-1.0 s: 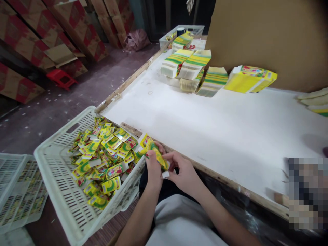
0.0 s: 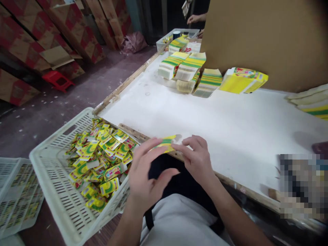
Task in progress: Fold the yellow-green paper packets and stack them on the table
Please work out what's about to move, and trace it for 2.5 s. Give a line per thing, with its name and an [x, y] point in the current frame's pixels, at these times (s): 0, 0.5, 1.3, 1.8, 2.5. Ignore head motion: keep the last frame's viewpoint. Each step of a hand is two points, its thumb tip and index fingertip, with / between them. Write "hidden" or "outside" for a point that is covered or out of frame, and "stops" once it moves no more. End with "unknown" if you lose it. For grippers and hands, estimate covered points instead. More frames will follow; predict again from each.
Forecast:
small bunch of yellow-green paper packets: [167, 144] [170, 155] [170, 157] [169, 153] [167, 154]
left hand: [171, 163]/[157, 140] [179, 163]/[168, 144] [175, 163]/[174, 148] [171, 161]/[166, 147] [168, 162]/[164, 146]
right hand: [185, 149]/[172, 148] [182, 151]/[186, 133] [174, 163]/[169, 144] [183, 156]/[171, 150] [180, 156]/[168, 153]

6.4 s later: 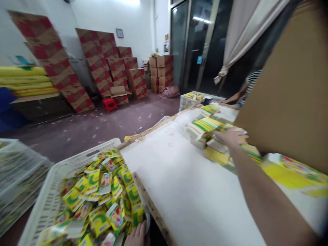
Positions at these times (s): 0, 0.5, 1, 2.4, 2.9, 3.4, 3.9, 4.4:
thick stack of flat yellow-green packets: [231, 135] [230, 143] [219, 199] [228, 203] [245, 221] [258, 229] [274, 245] outside
right hand: [215, 132]/[238, 128] [216, 143]/[229, 131] [217, 197]/[212, 170] [228, 192]/[221, 191] [237, 219]/[229, 202] [252, 220]/[235, 209] [252, 227]/[239, 210] [256, 229]/[245, 214]

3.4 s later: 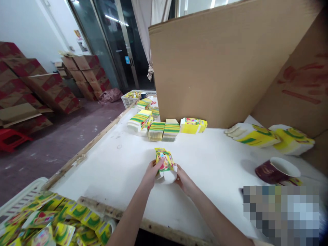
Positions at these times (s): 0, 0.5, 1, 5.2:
thick stack of flat yellow-green packets: [166, 165] [169, 168] [169, 169] [172, 184]
right hand: [172, 163]/[169, 164] [172, 167]/[171, 163] [173, 166]/[172, 162] [190, 160]/[193, 169]

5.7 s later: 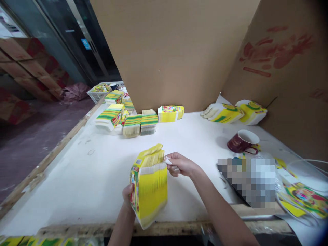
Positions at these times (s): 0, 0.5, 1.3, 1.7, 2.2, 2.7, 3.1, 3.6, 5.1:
thick stack of flat yellow-green packets: [150, 186] [150, 186] [150, 184] [151, 185] [151, 185] [142, 174] [129, 171] [122, 173] [124, 178]
left hand: [134, 187]/[143, 178] [136, 188]/[144, 180] [141, 187]/[149, 182] [146, 188]/[153, 178] [147, 188]/[154, 174] [134, 172]/[140, 168] [113, 175]/[122, 165] [109, 180]/[122, 163] [108, 186]/[121, 166]
right hand: [165, 159]/[170, 166] [170, 160]/[170, 164] [165, 160]/[159, 161] [162, 165]/[161, 167] [164, 158]/[160, 159] [154, 171]/[158, 172] [147, 197]/[146, 196] [148, 188]/[148, 186] [217, 229]/[215, 219]

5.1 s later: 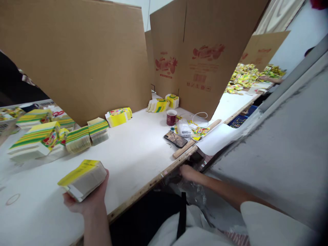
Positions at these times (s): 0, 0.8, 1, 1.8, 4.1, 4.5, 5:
thick stack of flat yellow-green packets: [84, 180] [89, 174] [93, 173] [107, 171] [103, 184] [105, 175] [102, 180]
left hand: [65, 192]/[76, 172] [87, 174]/[86, 167] unknown
right hand: [174, 174]/[173, 170] [177, 197]/[167, 195] [173, 203]/[161, 200] [159, 217]/[147, 217] [99, 176]/[92, 180] [106, 173]/[93, 160] [114, 184]/[89, 166]

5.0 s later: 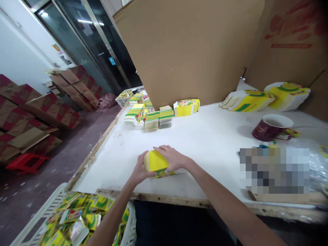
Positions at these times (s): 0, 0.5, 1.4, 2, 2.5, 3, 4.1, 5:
thick stack of flat yellow-green packets: [159, 163] [160, 162] [154, 160] [154, 159] [155, 159] [157, 157] [155, 155] [154, 156]
left hand: [156, 172]/[147, 152] [157, 171]/[144, 153] [138, 156]/[142, 151] [134, 156]/[140, 151] [152, 162]/[143, 149] [161, 166]/[153, 146] [155, 159]/[146, 147] [156, 160]/[146, 147]
right hand: [167, 173]/[154, 148] [173, 173]/[169, 146] [166, 164]/[163, 145] [165, 166]/[163, 143] [165, 165]/[163, 144] [165, 165]/[162, 144] [172, 156]/[164, 152] [170, 155]/[165, 155]

